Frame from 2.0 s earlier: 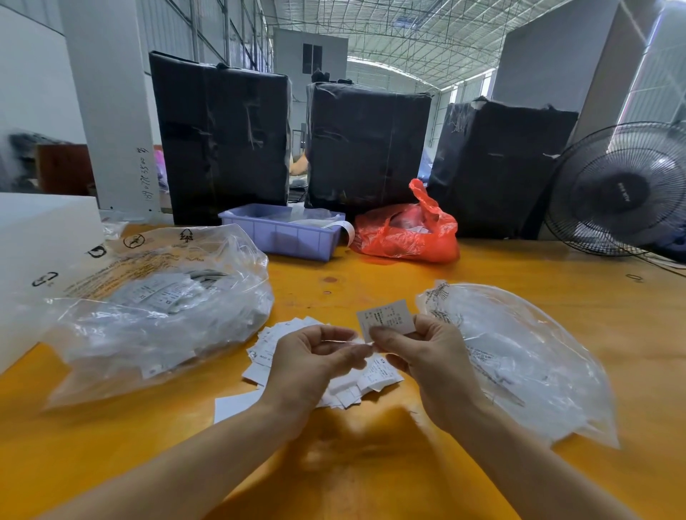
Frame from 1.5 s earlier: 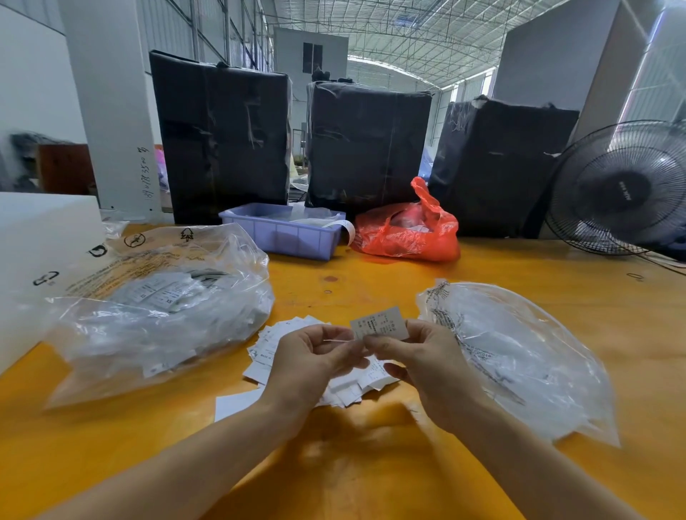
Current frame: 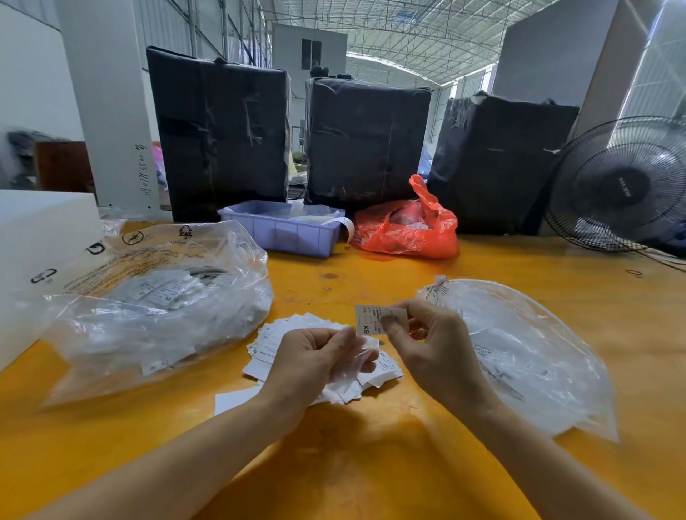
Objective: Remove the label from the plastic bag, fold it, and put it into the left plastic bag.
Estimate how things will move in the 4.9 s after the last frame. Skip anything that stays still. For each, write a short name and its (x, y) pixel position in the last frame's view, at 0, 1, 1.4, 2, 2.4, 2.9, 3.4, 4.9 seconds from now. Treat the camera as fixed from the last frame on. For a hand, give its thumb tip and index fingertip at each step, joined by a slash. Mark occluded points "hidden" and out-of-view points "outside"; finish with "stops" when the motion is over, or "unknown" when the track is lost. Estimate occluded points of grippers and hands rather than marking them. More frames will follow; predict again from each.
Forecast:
small white printed label: (381, 319) (360, 348) (343, 367) (368, 336) (371, 328) (163, 278) hidden hidden
left hand: (355, 330)/(369, 340) (361, 344)/(359, 340) (353, 324)/(358, 332) (357, 327)/(358, 331) (356, 333)/(355, 336) (143, 285)/(141, 300) (200, 267)/(188, 244) (339, 337)/(325, 320)
right hand: (383, 313)/(382, 324) (365, 345)/(367, 324) (347, 343)/(340, 313) (381, 323)/(381, 315) (392, 311)/(394, 302) (475, 340)/(490, 323) (509, 326)/(500, 337) (376, 368)/(359, 327)

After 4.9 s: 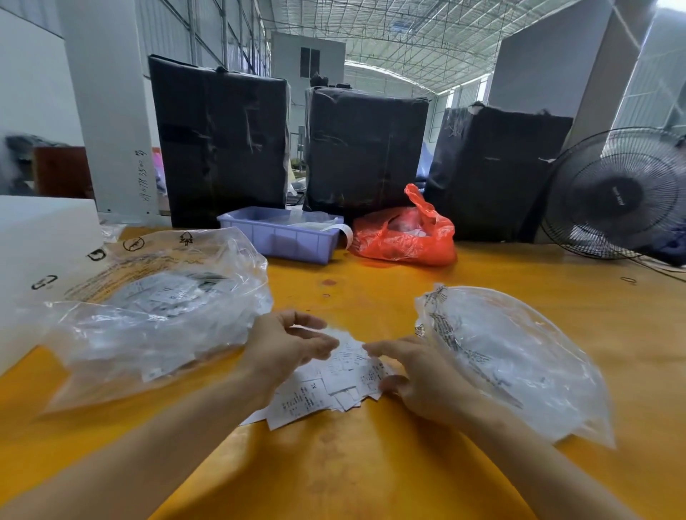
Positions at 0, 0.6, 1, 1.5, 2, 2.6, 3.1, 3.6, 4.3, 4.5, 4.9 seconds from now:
small white printed label: (373, 376) (377, 351) (393, 317) (365, 343) (371, 326) (402, 313) (393, 320) (392, 327) stops
left hand: (340, 344)/(325, 327) (353, 327)/(352, 336) (361, 332)/(356, 335) (352, 333)/(322, 313) (384, 373)/(361, 348) (376, 361)/(374, 360) (381, 368)/(370, 369) (378, 366)/(367, 369) (375, 366)/(363, 370) (375, 365)/(365, 369) (378, 370)/(369, 368)
right hand: (375, 375)/(358, 334) (375, 352)/(388, 351) (384, 325)/(389, 305) (355, 337)/(351, 356) (356, 345)/(355, 349) (384, 316)/(400, 289) (374, 323)/(389, 297) (368, 329)/(383, 304) (367, 325)/(386, 304) (366, 332)/(380, 314) (368, 330)/(384, 313)

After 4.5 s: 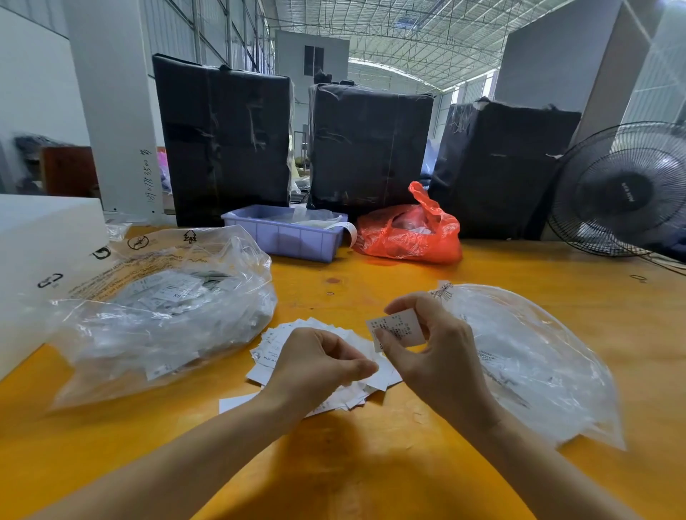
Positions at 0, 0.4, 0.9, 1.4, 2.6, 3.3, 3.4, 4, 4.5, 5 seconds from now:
left hand: (379, 364)/(370, 368) (382, 368)/(373, 367) (382, 339)/(381, 351) (384, 343)/(384, 346) (373, 335)/(372, 339) (380, 345)/(377, 344) (379, 346)/(377, 343) (375, 339)/(373, 338) (377, 342)/(373, 340) (379, 338)/(388, 347)
right hand: (370, 331)/(384, 312) (372, 329)/(389, 311) (377, 324)/(391, 305) (378, 317)/(399, 306) (379, 321)/(381, 298) (383, 319)/(383, 306) (385, 317)/(388, 302) (382, 324)/(382, 311) stops

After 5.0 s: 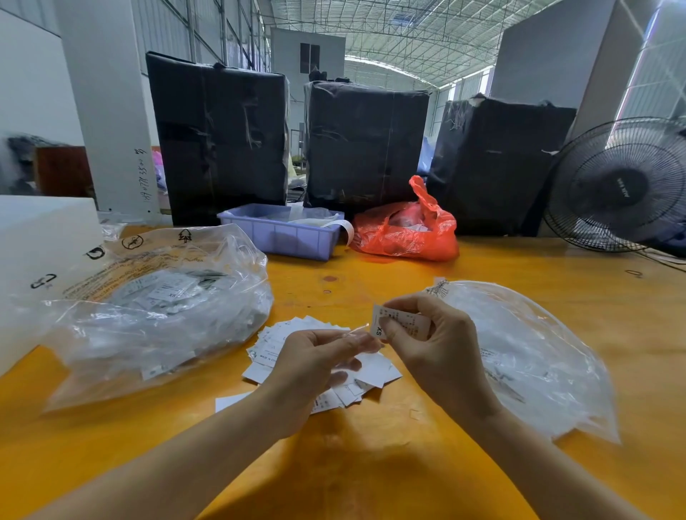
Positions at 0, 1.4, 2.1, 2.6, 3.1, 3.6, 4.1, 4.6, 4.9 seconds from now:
small white printed label: (400, 324) (358, 368) (365, 341) (190, 255) hidden hidden hidden hidden hidden
small white printed label: (373, 370) (373, 370) (373, 370) (373, 370) (373, 370) (373, 370) (375, 372) (376, 374) (392, 331)
left hand: (375, 335)/(383, 344) (367, 325)/(378, 352) (367, 338)/(370, 340) (185, 251)/(186, 257) (170, 277)/(153, 251) (257, 269)/(250, 241) (378, 359)/(370, 336) (329, 340)/(315, 315) (342, 346)/(340, 322)
right hand: (378, 319)/(380, 305) (365, 328)/(353, 300) (379, 320)/(386, 307) (499, 323)/(500, 326) (502, 324)/(502, 334) (486, 283)/(495, 288) (358, 332)/(361, 324) (358, 390)/(361, 361) (395, 331)/(383, 330)

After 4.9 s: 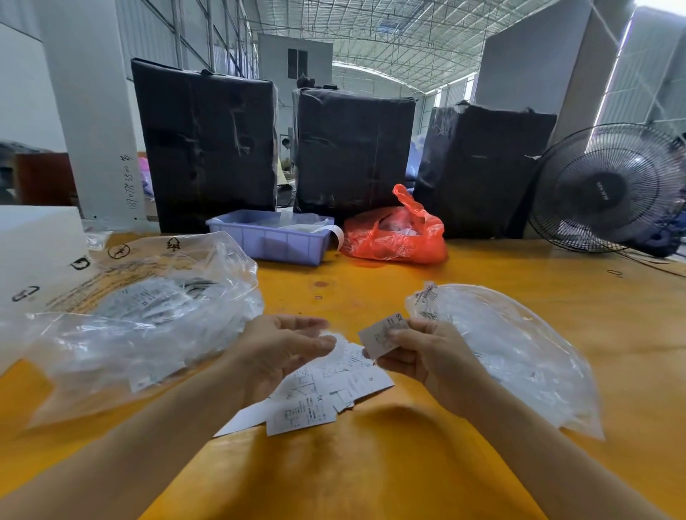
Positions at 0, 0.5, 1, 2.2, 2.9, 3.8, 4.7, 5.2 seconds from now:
small white printed label: (384, 336) (377, 338) (381, 340) (398, 326) (382, 346) (386, 336) (374, 340) (384, 332)
left hand: (334, 352)/(332, 328) (343, 346)/(335, 321) (347, 340)/(335, 320) (351, 347)/(340, 340) (359, 359)/(359, 359) (352, 349)/(355, 349) (360, 352)/(363, 344) (359, 348)/(362, 342)
right hand: (386, 336)/(374, 335) (366, 349)/(369, 333) (377, 331)/(366, 309) (385, 315)/(389, 302) (361, 339)/(358, 334) (375, 320)/(378, 305) (366, 327)/(375, 319) (370, 328)/(379, 313)

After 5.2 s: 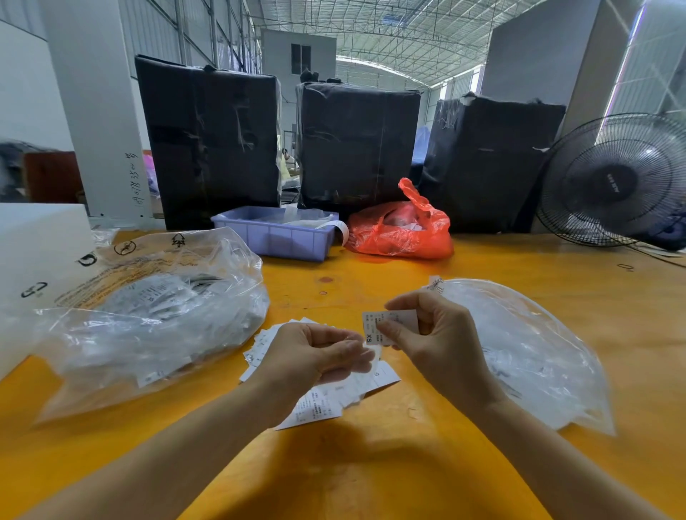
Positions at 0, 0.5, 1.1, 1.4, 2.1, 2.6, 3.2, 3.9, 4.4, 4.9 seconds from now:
small white printed label: (389, 327) (389, 330) (378, 350) (376, 361) (346, 361) (343, 376) (367, 344) hidden hidden hidden
left hand: (364, 343)/(368, 337) (353, 333)/(357, 329) (359, 345)/(360, 341) (358, 344)/(363, 345) (351, 343)/(352, 343) (356, 334)/(342, 325) (358, 350)/(358, 350) unknown
right hand: (375, 323)/(385, 308) (374, 327)/(382, 312) (372, 337)/(374, 336) (370, 348)/(370, 349) (357, 343)/(346, 322) (343, 368)/(333, 343) (378, 325)/(379, 312) (482, 336)/(479, 330) (506, 285)/(503, 287) (370, 326)/(375, 305)

